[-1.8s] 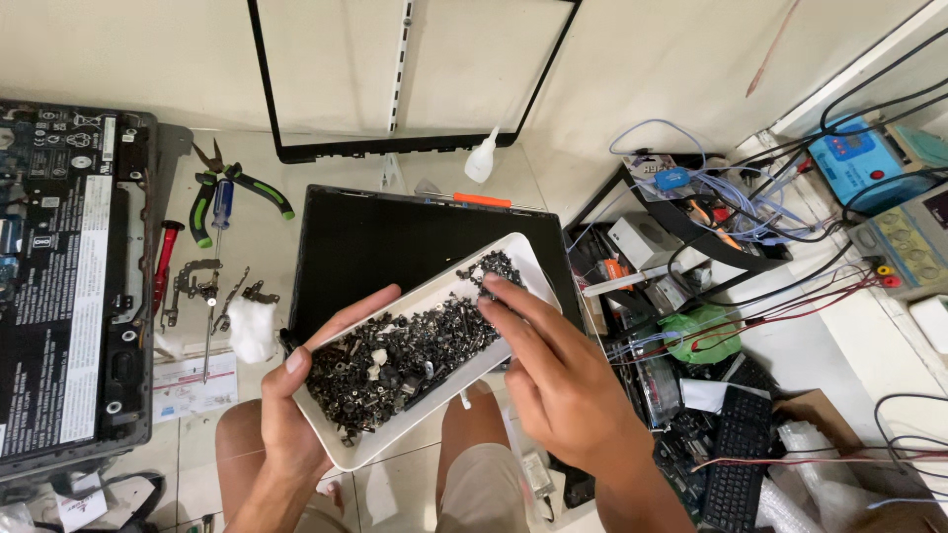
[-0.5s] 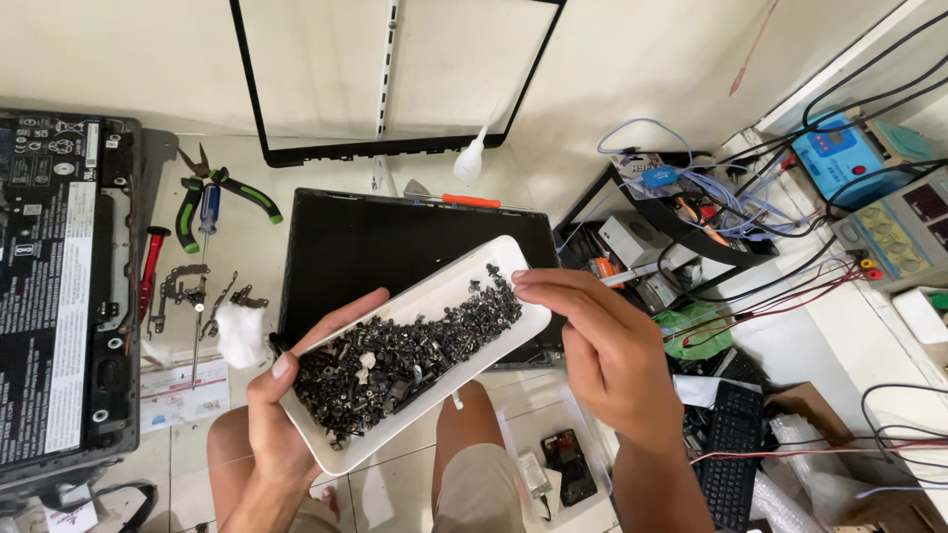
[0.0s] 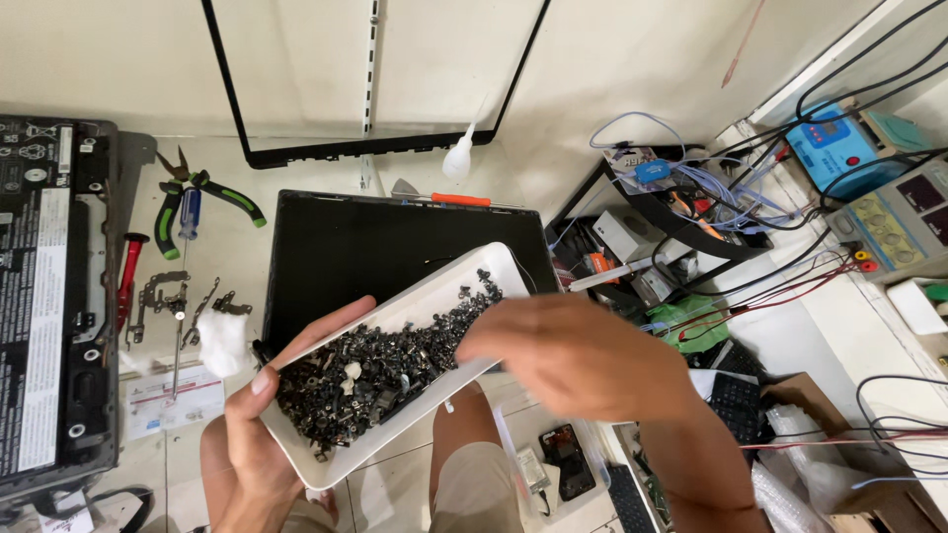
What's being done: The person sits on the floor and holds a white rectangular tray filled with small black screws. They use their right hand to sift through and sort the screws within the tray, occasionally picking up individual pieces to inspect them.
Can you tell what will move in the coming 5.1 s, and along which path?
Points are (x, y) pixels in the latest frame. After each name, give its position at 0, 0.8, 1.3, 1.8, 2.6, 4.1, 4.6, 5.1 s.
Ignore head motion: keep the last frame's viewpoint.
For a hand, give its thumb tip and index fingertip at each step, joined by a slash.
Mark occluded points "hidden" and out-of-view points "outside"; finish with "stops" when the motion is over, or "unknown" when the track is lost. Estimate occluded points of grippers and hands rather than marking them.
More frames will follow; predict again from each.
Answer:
right hand: (506, 347)/(465, 355) (515, 293)/(467, 295) (553, 273)/(492, 276) (575, 274)/(505, 260) (570, 276)/(503, 264) (497, 304)/(435, 304) (371, 474)/(325, 471) (470, 341)/(416, 315)

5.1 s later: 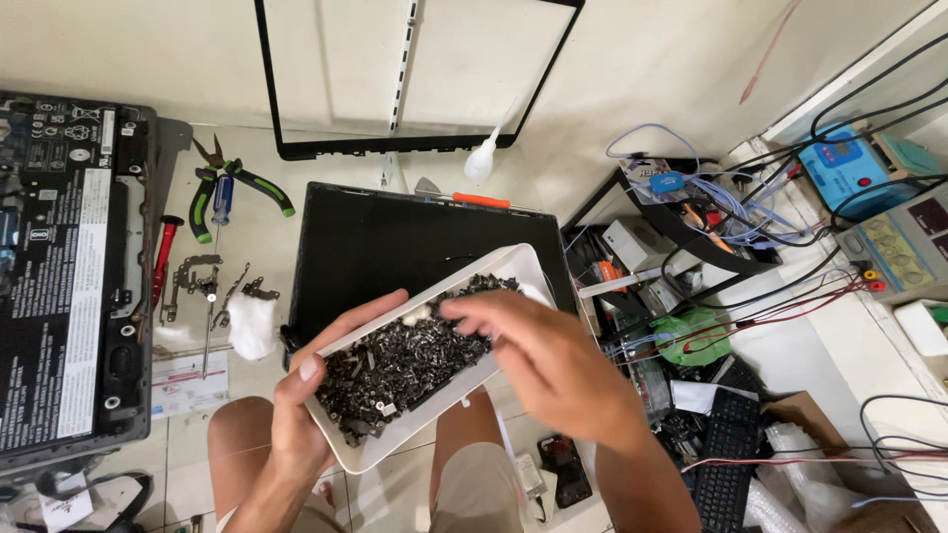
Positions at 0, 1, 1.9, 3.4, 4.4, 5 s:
white rectangular tray of small black screws: (425, 355) (424, 358) (421, 358) (418, 364) (427, 326) (421, 308)
left hand: (321, 361)/(400, 298) (323, 361)/(402, 300) (323, 361)/(401, 299) (315, 367)/(397, 301) (397, 360)/(397, 344) (382, 363)/(374, 310)
right hand: (501, 335)/(451, 307) (464, 424)/(432, 383) (422, 464)/(408, 385) (484, 374)/(440, 350) (479, 303)/(490, 320) (531, 289)/(507, 266)

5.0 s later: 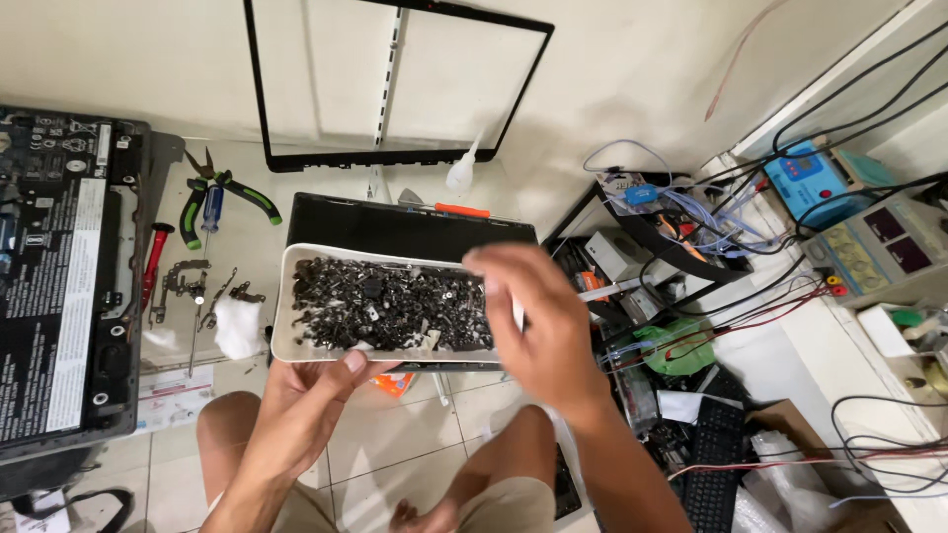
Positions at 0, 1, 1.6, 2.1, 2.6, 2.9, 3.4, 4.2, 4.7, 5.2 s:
left hand: (359, 356)/(353, 308) (374, 356)/(380, 318) (362, 361)/(321, 405) (364, 347)/(362, 315) (363, 347)/(369, 334) (360, 346)/(365, 317) (359, 347)/(351, 304) (360, 351)/(353, 313) (360, 353)/(349, 305) (361, 353)/(356, 314)
right hand: (494, 282)/(470, 261) (418, 386)/(417, 325) (513, 342)/(484, 301) (464, 373)/(442, 329) (390, 387)/(395, 316) (384, 401)/(390, 328) (441, 355)/(437, 309) (434, 380)/(427, 319) (476, 302)/(445, 294) (471, 298)/(442, 282)

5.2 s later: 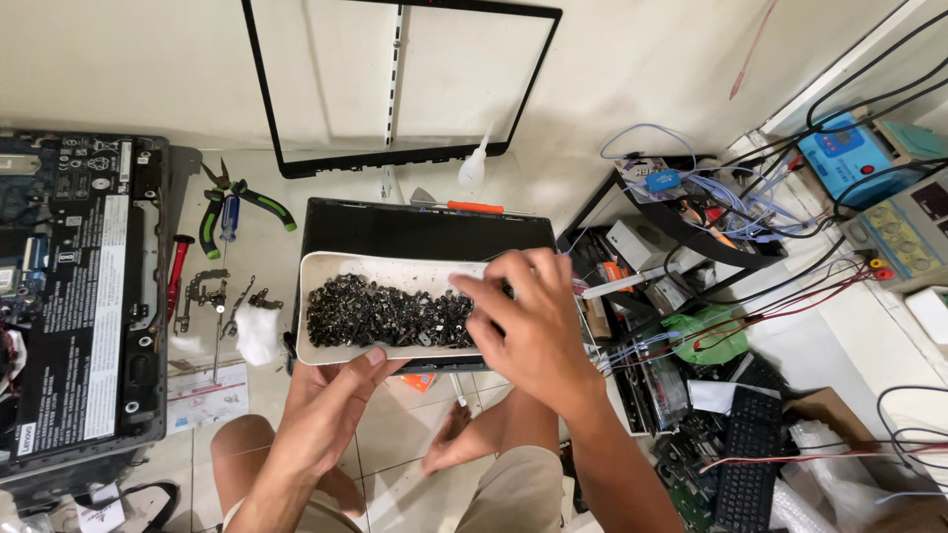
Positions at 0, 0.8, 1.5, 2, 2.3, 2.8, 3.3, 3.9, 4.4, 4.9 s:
white rectangular tray of small black screws: (413, 309) (416, 311) (416, 312) (415, 313) (422, 311) (423, 312) (421, 312) (419, 311) (427, 338) (436, 347)
left hand: (378, 357)/(372, 318) (382, 358)/(369, 308) (379, 361)/(374, 333) (380, 360)/(374, 327) (383, 360)/(373, 315) (387, 361)/(379, 316) (384, 360)/(373, 316) (374, 347)/(386, 292) (378, 333)/(388, 279) (389, 336)/(398, 284)
right hand: (485, 300)/(455, 284) (452, 285)/(462, 300) (505, 287)/(500, 288) (488, 291)/(487, 295) (438, 323)/(403, 320) (445, 348)/(408, 318) (499, 312)/(461, 306) (498, 306)/(492, 292) (488, 370)/(478, 339) (482, 323)/(485, 303)

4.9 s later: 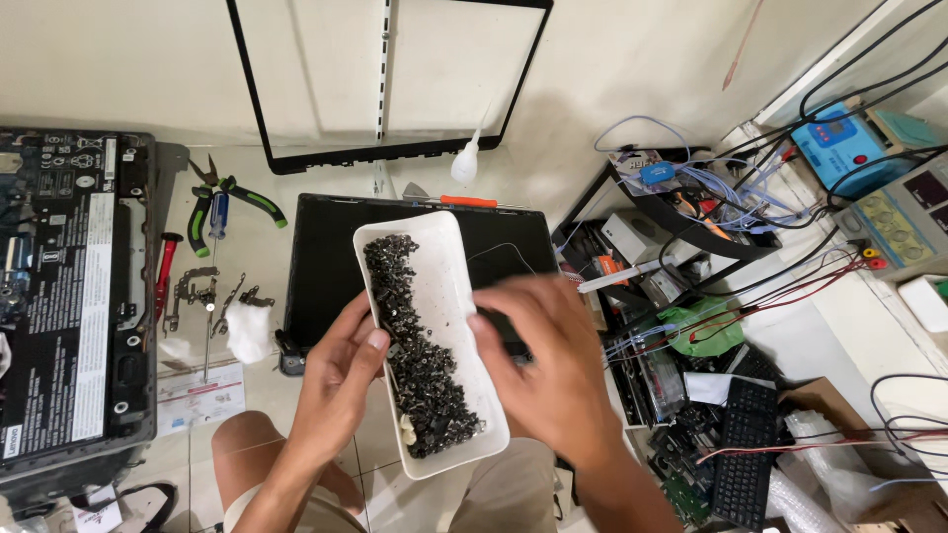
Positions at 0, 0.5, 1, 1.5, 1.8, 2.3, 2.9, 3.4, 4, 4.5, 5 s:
white rectangular tray of small black screws: (430, 345) (431, 349) (430, 353) (432, 347) (429, 348) (430, 350) (424, 344) (460, 280) (433, 301) (459, 335) (459, 337)
left hand: (382, 335)/(390, 281) (382, 338)/(393, 282) (381, 336)/(389, 284) (382, 336)/(392, 280) (383, 337)/(391, 279) (383, 336)/(387, 280) (380, 337)/(388, 280) (340, 351)/(375, 282) (324, 325)/(319, 256) (435, 405)/(362, 287) (436, 403)/(365, 299)
right hand: (475, 320)/(478, 300) (407, 313)/(408, 310) (422, 328)/(386, 311) (463, 381)/(434, 368) (457, 314)/(429, 296) (423, 339)/(391, 299) (479, 368)/(490, 302) (466, 331)/(534, 260) (565, 287)/(554, 248) (560, 312)/(543, 278) (477, 397)/(431, 359)

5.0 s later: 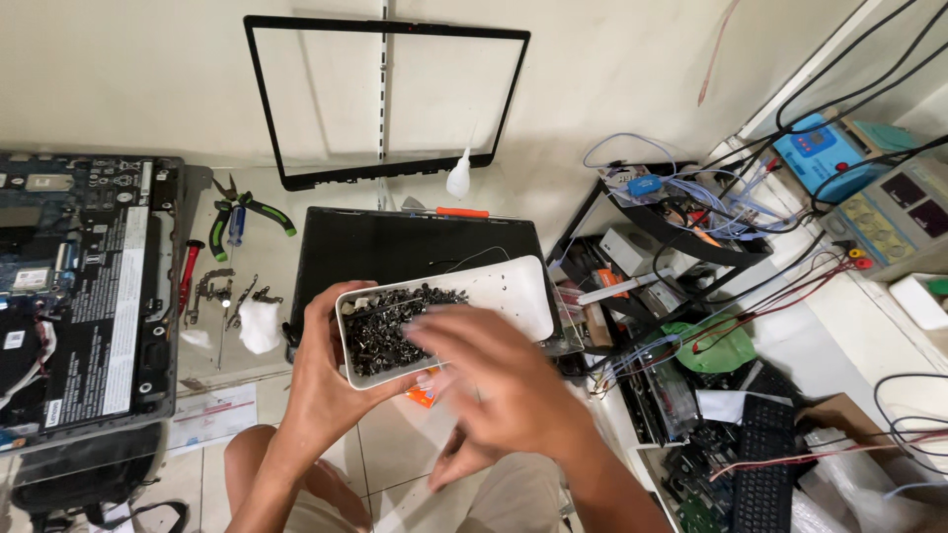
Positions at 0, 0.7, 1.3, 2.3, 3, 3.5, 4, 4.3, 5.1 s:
right hand: (457, 369)/(414, 332) (420, 425)/(429, 338) (389, 437)/(391, 338) (440, 406)/(428, 324) (497, 374)/(452, 324) (467, 425)/(427, 361) (443, 405)/(431, 352) (451, 385)/(428, 326) (412, 349)/(389, 311)

